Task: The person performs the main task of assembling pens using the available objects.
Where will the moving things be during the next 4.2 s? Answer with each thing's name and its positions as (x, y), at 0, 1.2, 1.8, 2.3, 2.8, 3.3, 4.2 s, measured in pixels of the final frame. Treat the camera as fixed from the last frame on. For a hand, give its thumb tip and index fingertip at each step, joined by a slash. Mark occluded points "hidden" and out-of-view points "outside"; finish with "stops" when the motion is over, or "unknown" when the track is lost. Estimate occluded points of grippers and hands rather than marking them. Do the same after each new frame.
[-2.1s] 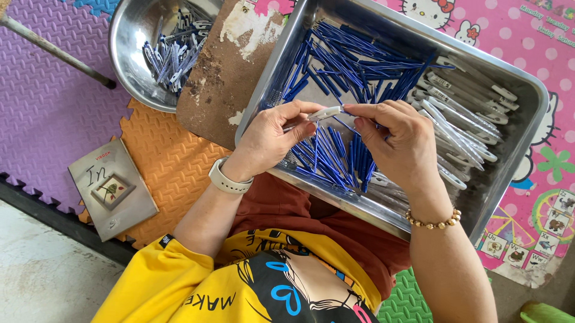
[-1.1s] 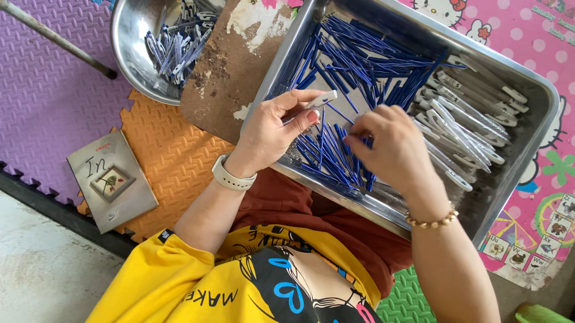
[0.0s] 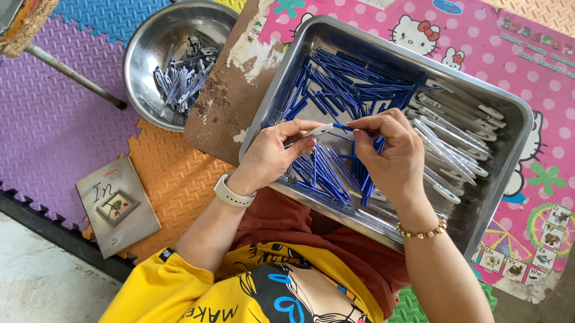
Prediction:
clear pen barrel with white clip: (305, 135) (329, 127) stops
short blue pen plunger: (343, 127) (363, 114) (360, 119) hidden hidden hidden hidden
right hand: (361, 134)/(354, 124) (372, 114)/(367, 108) (366, 116)/(362, 114) (366, 116)/(363, 116) (370, 113)/(367, 111) (329, 131)/(363, 105) (339, 126)/(356, 112)

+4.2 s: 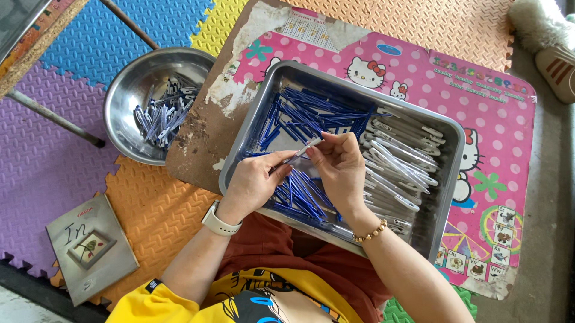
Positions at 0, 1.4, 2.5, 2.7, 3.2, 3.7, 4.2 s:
clear pen barrel with white clip: (299, 153) (298, 153) (303, 157) (303, 161) (292, 145) (157, 132) hidden
left hand: (291, 166)/(299, 153) (292, 162)/(300, 151) (295, 164)/(303, 153) (296, 165)/(305, 156) (280, 157)/(288, 146) (152, 138)/(154, 133) (212, 117)/(209, 103)
right hand: (308, 150)/(322, 138) (313, 143)/(328, 130) (305, 151)/(316, 140) (305, 151)/(309, 152) (326, 140)/(329, 125) (319, 150)/(321, 145) (329, 150)/(328, 148)

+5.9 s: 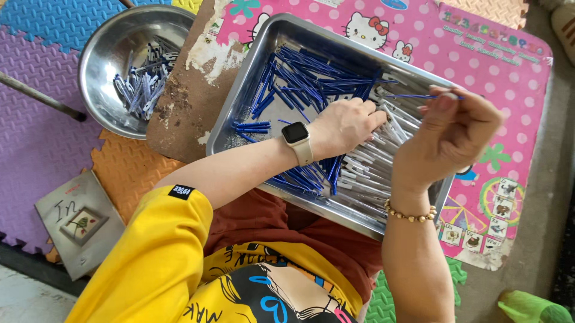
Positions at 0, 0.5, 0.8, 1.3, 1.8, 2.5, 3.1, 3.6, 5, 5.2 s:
clear pen barrel with white clip: hidden (328, 116) (289, 103) (266, 110) (269, 119) (272, 126) stops
thin blue ink refill: (422, 96) (343, 111) (307, 118) hidden hidden (329, 126) (322, 126) (341, 119) hidden hidden
left hand: (370, 138)/(376, 121) (309, 110)/(309, 106) (282, 98)/(279, 81) (266, 109)/(279, 101) (271, 115)/(280, 114) (276, 125)/(286, 121) stops
right hand: (454, 99)/(459, 103) (366, 100)/(365, 92) (313, 119)/(311, 113) (325, 112)/(323, 109) (293, 151)/(296, 141) (309, 118)/(304, 104) (305, 116)/(297, 114) (377, 105)/(344, 92) (313, 151)/(304, 136) (322, 125)/(321, 103)

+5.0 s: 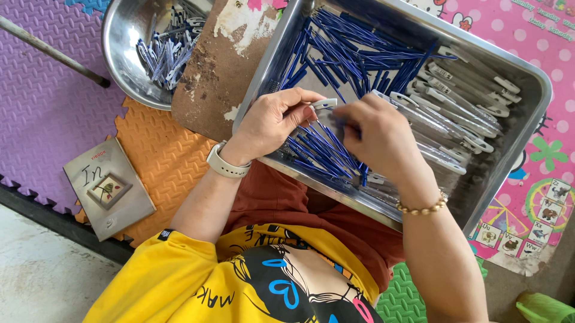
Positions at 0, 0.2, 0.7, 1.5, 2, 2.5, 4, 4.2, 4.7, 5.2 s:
clear pen barrel with white clip: (308, 108) (307, 109) (308, 109) (308, 108) (310, 103) (327, 93) (315, 97) stops
short blue pen plunger: hidden (361, 94) (354, 99) (348, 98) (344, 95) (361, 81) (345, 90) (346, 85) stops
left hand: (314, 107)/(325, 101) (314, 107)/(326, 102) (313, 108)/(326, 102) (316, 110)/(326, 100) (318, 106)/(328, 98) (321, 96)/(333, 89) (318, 103)/(322, 95) (317, 100)/(321, 93) (317, 97)/(322, 90) (316, 99)/(320, 94)
right hand: (346, 134)/(339, 117) (363, 106)/(364, 81) (354, 104)/(355, 90) (369, 87)/(366, 86) (349, 92)/(348, 92) (364, 79)/(360, 80) (398, 27)/outside (374, 92)/(367, 72) (381, 94)/(375, 76) (352, 93)/(348, 77)

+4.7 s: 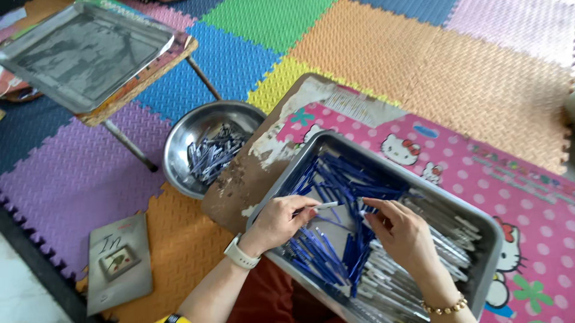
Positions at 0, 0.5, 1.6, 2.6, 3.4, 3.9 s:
right hand: (369, 217)/(364, 202) (344, 214)/(341, 201) (336, 214)/(338, 200) (350, 204)/(348, 199) (347, 207)/(345, 202) (344, 207)/(344, 200)

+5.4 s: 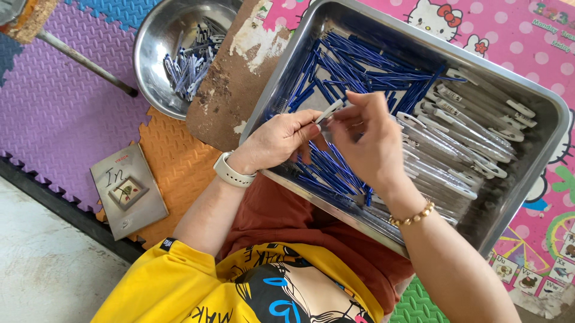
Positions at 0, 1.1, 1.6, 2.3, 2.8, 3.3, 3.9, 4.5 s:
clear pen barrel with white clip: (322, 118) (320, 122) (281, 88) hidden hidden hidden hidden hidden
left hand: (319, 124)/(334, 122) (317, 128)/(331, 125) (286, 101)/(302, 98) (208, 48)/(200, 28) (304, 124)/(310, 110) (338, 133)/(346, 103) (312, 112)/(321, 96) (310, 112)/(319, 101)
right hand: (334, 124)/(348, 94) (347, 113)/(349, 106) (394, 91)/(389, 84) (422, 84)/(419, 75) (379, 123)/(378, 104) (354, 121)/(350, 112) (339, 119)/(335, 96) (363, 103)/(359, 90)

